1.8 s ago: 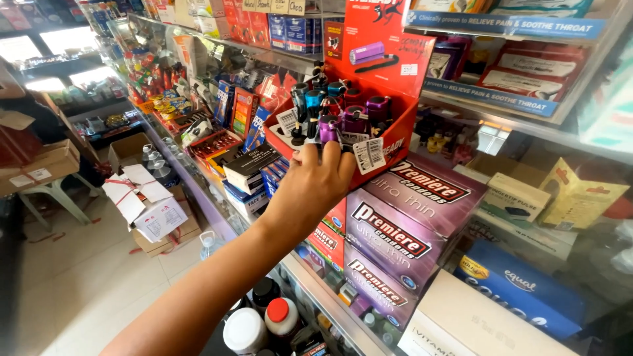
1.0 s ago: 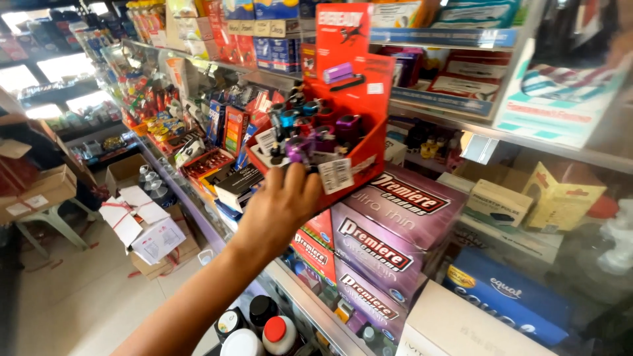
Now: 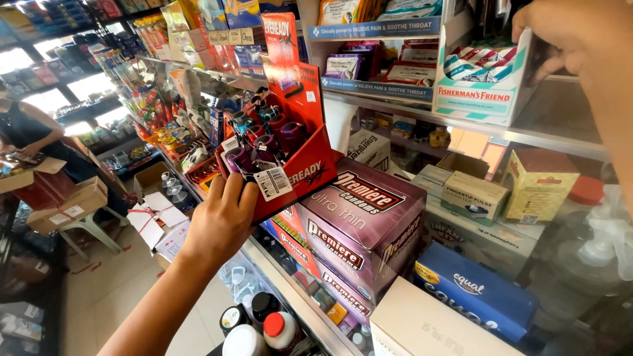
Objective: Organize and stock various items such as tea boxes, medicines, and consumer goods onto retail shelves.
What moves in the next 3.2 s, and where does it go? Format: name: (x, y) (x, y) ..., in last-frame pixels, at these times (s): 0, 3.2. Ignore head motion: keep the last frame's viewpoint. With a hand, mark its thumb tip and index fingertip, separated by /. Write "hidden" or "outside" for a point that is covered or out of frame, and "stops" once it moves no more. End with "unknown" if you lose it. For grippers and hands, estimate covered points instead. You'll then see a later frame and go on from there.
red Eveready flashlight display box: (279, 143) outside
Fisherman's Friend lozenge box: (483, 74) (522, 153)
left hand: (248, 219)/(251, 192) (516, 90)/(497, 87)
right hand: (516, 34)/(519, 38) outside

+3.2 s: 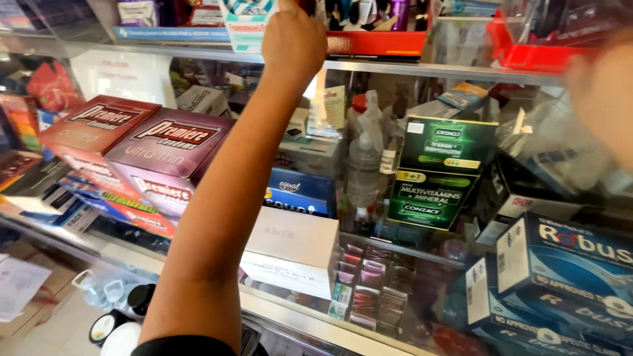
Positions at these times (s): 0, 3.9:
Fisherman's Friend lozenge box: (249, 22) (356, 16)
throat lozenge display rack with blue strips: (170, 15) outside
left hand: (313, 19)/(299, 18) outside
right hand: (550, 69)/(578, 74) outside

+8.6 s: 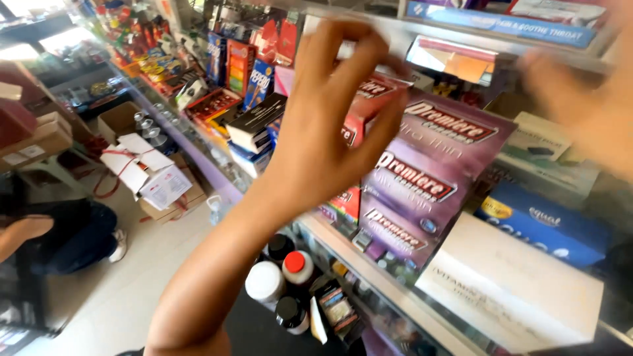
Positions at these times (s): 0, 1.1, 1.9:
left hand: (400, 104)/(398, 75) outside outside
right hand: (499, 93)/(534, 41) outside (216, 353)/(213, 324)

